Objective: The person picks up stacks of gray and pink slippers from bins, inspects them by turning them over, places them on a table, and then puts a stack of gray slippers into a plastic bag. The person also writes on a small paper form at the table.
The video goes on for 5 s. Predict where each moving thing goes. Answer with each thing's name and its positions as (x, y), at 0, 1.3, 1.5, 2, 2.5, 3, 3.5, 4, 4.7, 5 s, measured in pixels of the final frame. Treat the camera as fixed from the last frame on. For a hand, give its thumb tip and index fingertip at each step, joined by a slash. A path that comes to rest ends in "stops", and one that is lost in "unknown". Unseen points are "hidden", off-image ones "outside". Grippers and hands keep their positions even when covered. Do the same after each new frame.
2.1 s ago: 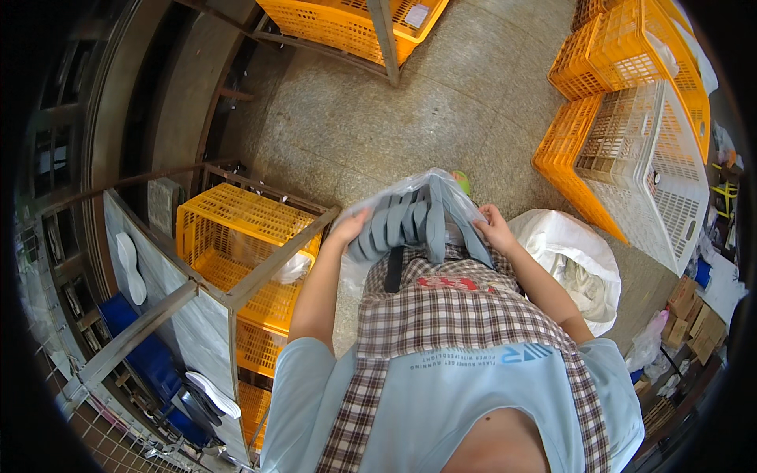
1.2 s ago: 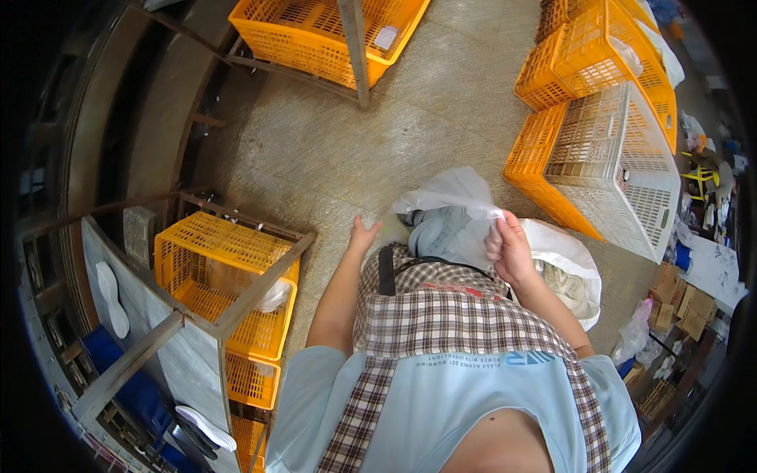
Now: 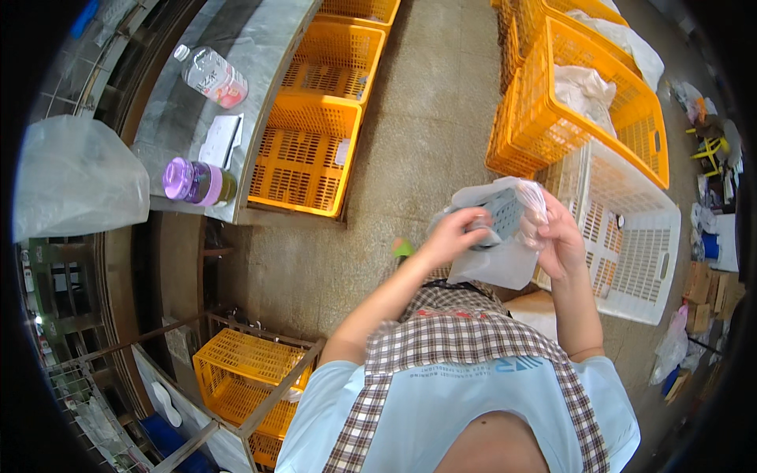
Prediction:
clear plastic bag of gray slippers: (494, 231) (419, 86) (421, 95) (383, 80) (369, 130) (350, 195) (343, 187) (358, 123) (351, 53) (337, 51)
pad of white paper forms: (220, 140) (220, 140) (220, 140) (220, 140) (220, 140) (221, 153) (263, 67) (274, 27) (280, 31) (280, 31)
left hand: (479, 232)/(479, 211) (341, 122)/(339, 124) (363, 127)/(367, 125) (373, 93)/(367, 98) (387, 144)/(379, 142) (365, 190)/(359, 190) (363, 180)/(349, 189) (364, 132)/(355, 141) (339, 66)/(326, 73) (323, 48)/(301, 52)
right hand: (542, 229)/(524, 187) (473, 48)/(470, 48) (470, 47)/(467, 48) (393, 85)/(387, 88) (279, 96)/(268, 99) (239, 133)/(218, 123) (262, 44)/(245, 48) (268, 40)/(260, 41) (421, 90)/(424, 99) (403, 74)/(403, 83)

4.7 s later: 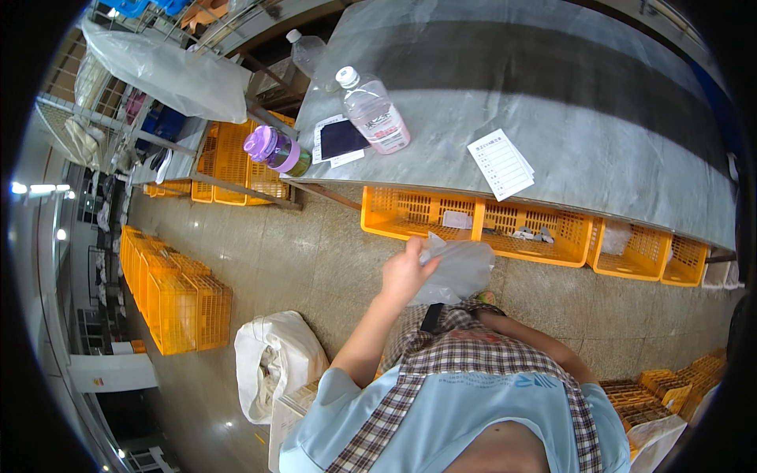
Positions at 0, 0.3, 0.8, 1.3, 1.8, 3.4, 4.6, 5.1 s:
clear plastic bag of gray slippers: (454, 270) (449, 256) (444, 231) (430, 225) (456, 232) (456, 231) (452, 226) (452, 226)
left hand: (436, 257)/(420, 244) (463, 234)/(455, 207) (484, 202)/(481, 173) (495, 204)/(499, 185) (470, 201)/(479, 179) stops
right hand: (468, 321)/(465, 321) (490, 304)/(487, 300) (502, 285)/(502, 282) (490, 261)/(488, 258) (508, 274)/(506, 273) (537, 142)/(539, 148) (502, 149)/(510, 154) (504, 148)/(512, 154)

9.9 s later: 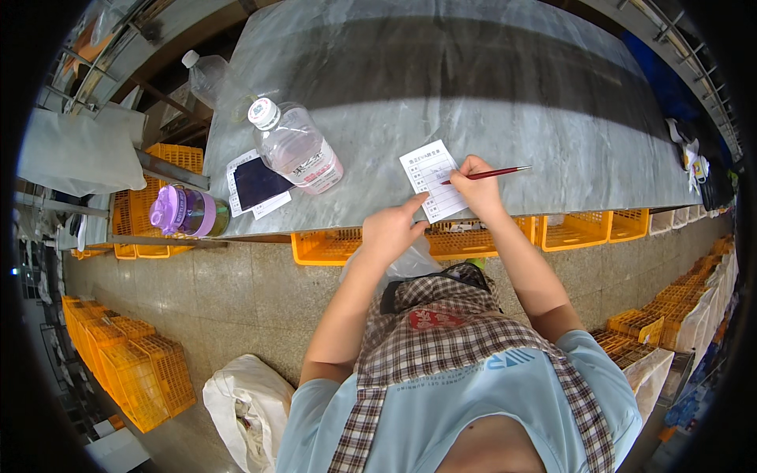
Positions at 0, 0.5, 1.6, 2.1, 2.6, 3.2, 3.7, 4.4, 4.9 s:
red pen: (485, 175) (487, 176) (491, 183) (493, 182) (503, 183) (502, 191) (502, 192) (510, 190) (459, 208)
left hand: (424, 225)/(424, 198) (423, 225)/(423, 197) (424, 225)/(421, 196) (424, 225)/(421, 196) (430, 229)/(421, 195) (431, 223)/(421, 196) (431, 224)/(422, 197) (431, 224)/(421, 196) (421, 219)/(406, 219)
right hand: (451, 171)/(463, 179) (455, 173)/(466, 178) (453, 179)/(466, 187) (459, 179)/(470, 186) (464, 179)/(474, 187) (464, 185)/(477, 194) (465, 190)/(477, 197) (479, 178)/(485, 187) (440, 212)/(443, 181)

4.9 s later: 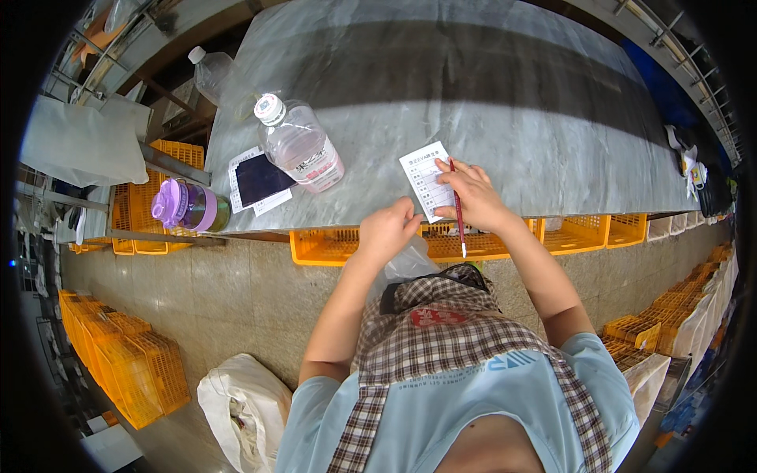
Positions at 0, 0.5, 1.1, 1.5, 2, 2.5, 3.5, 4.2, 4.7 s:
clear plastic bag of gray slippers: (406, 261) (405, 263) (405, 263) (406, 264) (415, 279) (482, 307) (662, 336) (686, 312) (706, 290)
single white paper slip: (432, 181) (432, 181) (433, 182) (432, 171) (481, 208) (488, 272) (685, 303) (703, 286) (716, 276)
red pen: (458, 209) (461, 206) (463, 199) (464, 179) (539, 229) (565, 302) hidden hidden hidden
left hand: (420, 219)/(405, 219) (421, 220)/(407, 221) (422, 218)/(409, 211) (413, 212)/(412, 184) (436, 242)/(425, 199) (474, 276)/(470, 280) (680, 300)/(676, 305) (701, 284)/(699, 287) (716, 272)/(715, 274)
right hand: (439, 213)/(442, 183) (441, 200)/(446, 186) (445, 188)/(448, 184) (449, 164)/(448, 159) (513, 199)/(509, 201) (557, 306)/(565, 291) (571, 361)/(567, 357) (685, 301)/(685, 297) (702, 283)/(703, 282)

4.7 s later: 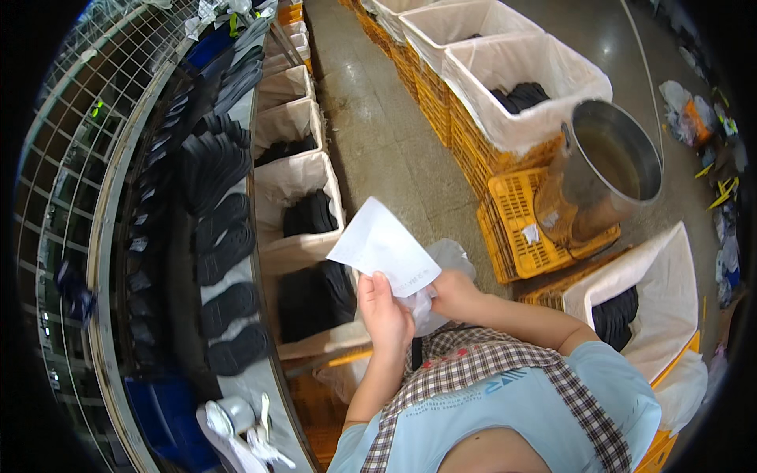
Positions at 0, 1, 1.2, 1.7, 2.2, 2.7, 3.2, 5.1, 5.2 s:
clear plastic bag of gray slippers: (438, 284) (347, 38) (344, 33) (335, 1) outside outside outside outside outside
single white paper slip: (383, 248) (353, 61) (349, 67) hidden hidden hidden hidden hidden hidden
left hand: (372, 274)/(380, 261) (345, 71)/(345, 65) (339, 70)/(338, 74) (333, 7)/(334, 5) outside outside outside outside outside
right hand: (420, 301)/(414, 282) (351, 6)/(343, 7) outside (323, 1)/(321, 2) outside outside outside outside outside

